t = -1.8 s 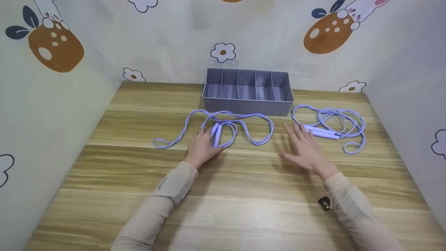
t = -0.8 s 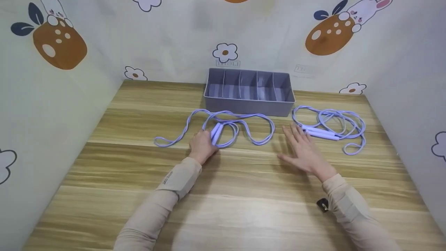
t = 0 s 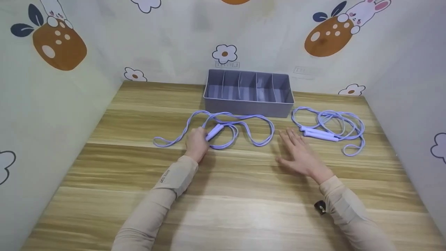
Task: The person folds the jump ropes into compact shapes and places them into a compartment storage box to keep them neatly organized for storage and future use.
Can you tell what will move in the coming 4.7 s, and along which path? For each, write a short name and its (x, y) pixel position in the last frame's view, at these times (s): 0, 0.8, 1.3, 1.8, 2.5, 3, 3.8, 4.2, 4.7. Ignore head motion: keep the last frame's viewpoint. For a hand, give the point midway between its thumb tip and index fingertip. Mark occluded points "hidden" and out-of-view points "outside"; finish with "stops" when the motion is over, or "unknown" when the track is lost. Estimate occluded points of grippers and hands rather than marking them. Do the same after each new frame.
light purple jump rope: (216, 131) (215, 135) (219, 138) (231, 137) (235, 132) (232, 131) (221, 120) (232, 125) (243, 150)
left hand: (203, 143) (202, 143) (209, 147) (221, 149) (226, 144) (224, 142) (218, 131) (227, 137) (236, 160)
right hand: (276, 147) (274, 149) (271, 149) (263, 141) (260, 127) (256, 129) (248, 137) (239, 146) (240, 155)

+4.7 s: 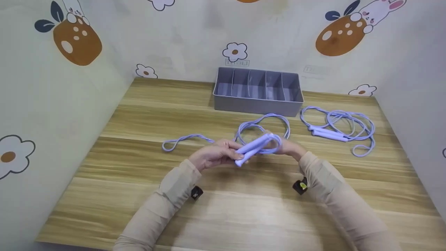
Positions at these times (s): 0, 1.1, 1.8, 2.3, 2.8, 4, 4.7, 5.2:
light purple jump rope: (252, 147) (241, 144) (238, 126) (233, 120) (229, 114) (247, 137) (256, 160) (247, 144)
left hand: (245, 157) (235, 151) (231, 135) (226, 129) (222, 125) (237, 147) (244, 166) (237, 150)
right hand: (248, 152) (245, 140) (241, 132) (246, 136) (253, 139) (255, 142) (254, 134) (253, 125)

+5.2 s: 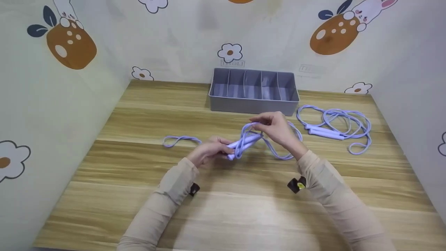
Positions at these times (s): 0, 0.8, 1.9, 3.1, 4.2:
light purple jump rope: (243, 144) (234, 121) (230, 89) (254, 148) (239, 127)
left hand: (233, 151) (226, 131) (224, 103) (240, 154) (232, 133)
right hand: (248, 126) (245, 129) (252, 127) (245, 140) (242, 121)

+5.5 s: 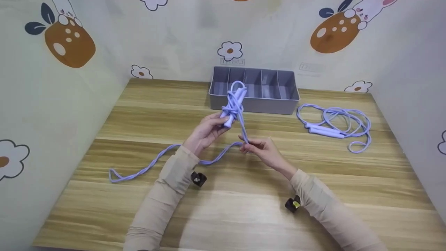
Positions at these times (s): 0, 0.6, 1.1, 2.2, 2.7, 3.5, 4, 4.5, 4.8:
light purple jump rope: (234, 106) (255, 133) (254, 149) (242, 143) (236, 125) (231, 114) (231, 115) (246, 138) (252, 161)
left hand: (226, 118) (241, 143) (239, 157) (231, 149) (225, 135) (223, 128) (223, 131) (233, 149) (236, 167)

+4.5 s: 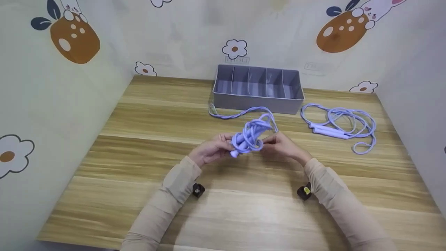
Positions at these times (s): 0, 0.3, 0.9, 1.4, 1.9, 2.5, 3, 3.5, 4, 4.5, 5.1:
light purple jump rope: (249, 137) (256, 160) (249, 150) (244, 133) (242, 119) (235, 106) (227, 103) (254, 137) (259, 167) (254, 153) (243, 130)
left hand: (236, 148) (240, 166) (236, 156) (235, 141) (231, 131) (226, 122) (220, 120) (240, 149) (243, 171) (239, 160) (232, 143)
right hand: (257, 148) (254, 146) (251, 134) (252, 123) (248, 130) (254, 141) (265, 147) (264, 142) (259, 131) (259, 125) (248, 135)

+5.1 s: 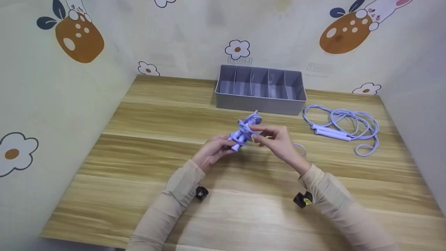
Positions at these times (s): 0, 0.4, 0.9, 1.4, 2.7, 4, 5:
light purple jump rope: (245, 130) (237, 120) (232, 114) (240, 125) (261, 167) (243, 128) (244, 132)
left hand: (233, 143) (228, 135) (224, 130) (231, 138) (245, 173) (233, 143) (235, 147)
right hand: (249, 135) (256, 141) (263, 147) (268, 150) (260, 147) (251, 139) (261, 131)

